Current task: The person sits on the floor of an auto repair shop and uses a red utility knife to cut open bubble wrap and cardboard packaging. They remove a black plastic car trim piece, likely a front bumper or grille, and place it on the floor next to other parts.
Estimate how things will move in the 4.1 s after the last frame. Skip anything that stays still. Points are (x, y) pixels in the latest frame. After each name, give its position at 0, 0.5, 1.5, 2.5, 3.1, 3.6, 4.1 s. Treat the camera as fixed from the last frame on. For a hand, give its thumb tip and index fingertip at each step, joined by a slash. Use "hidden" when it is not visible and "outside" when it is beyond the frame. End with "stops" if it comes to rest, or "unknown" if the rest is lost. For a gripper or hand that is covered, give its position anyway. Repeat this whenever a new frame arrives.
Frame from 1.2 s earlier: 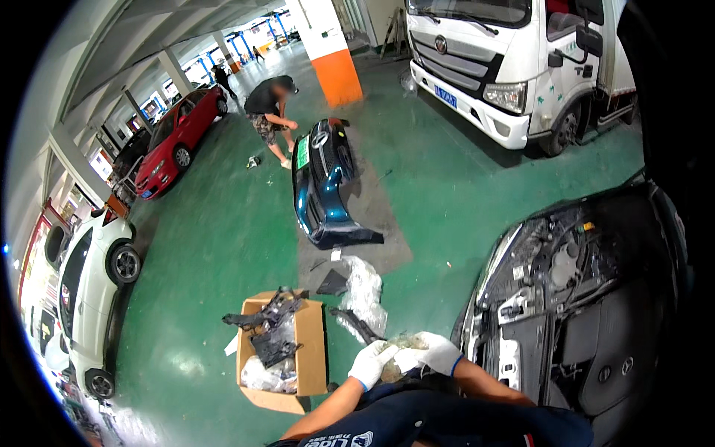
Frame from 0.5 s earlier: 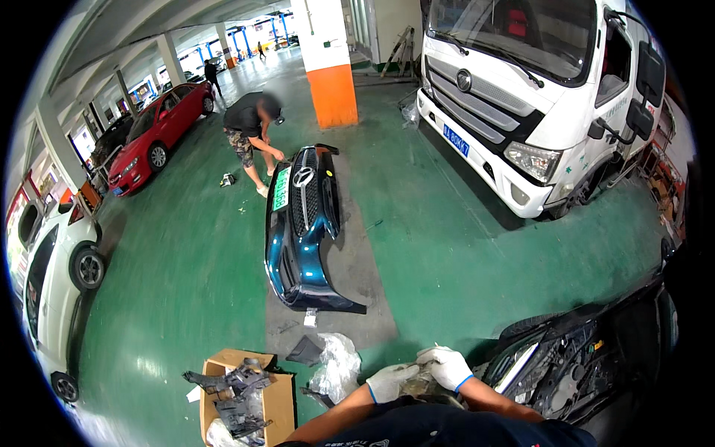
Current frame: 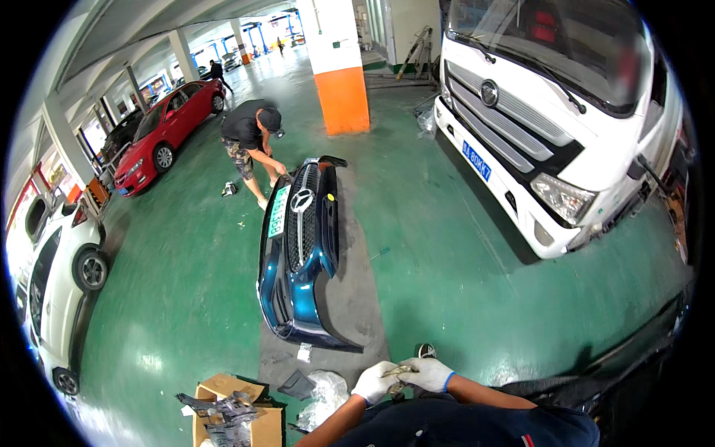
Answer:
small crumpled yellowish plastic bag: (397, 375) (404, 301) hidden (503, 322) (481, 352) (459, 422) outside
screwdriver with green handle: (381, 254) (381, 254) (381, 254) (396, 258) (390, 236) (364, 306) hidden
left hand: (399, 377)/(397, 372) (398, 294)/(403, 292) (451, 342)/(451, 343) (500, 317)/(506, 326) (479, 351)/(480, 357) (461, 416)/(460, 422) outside
right hand: (400, 376)/(403, 367) (399, 286)/(398, 286) (416, 256)/(421, 256) (409, 259)/(410, 255) (399, 233)/(400, 229) (377, 297)/(375, 294) (319, 435)/(320, 433)

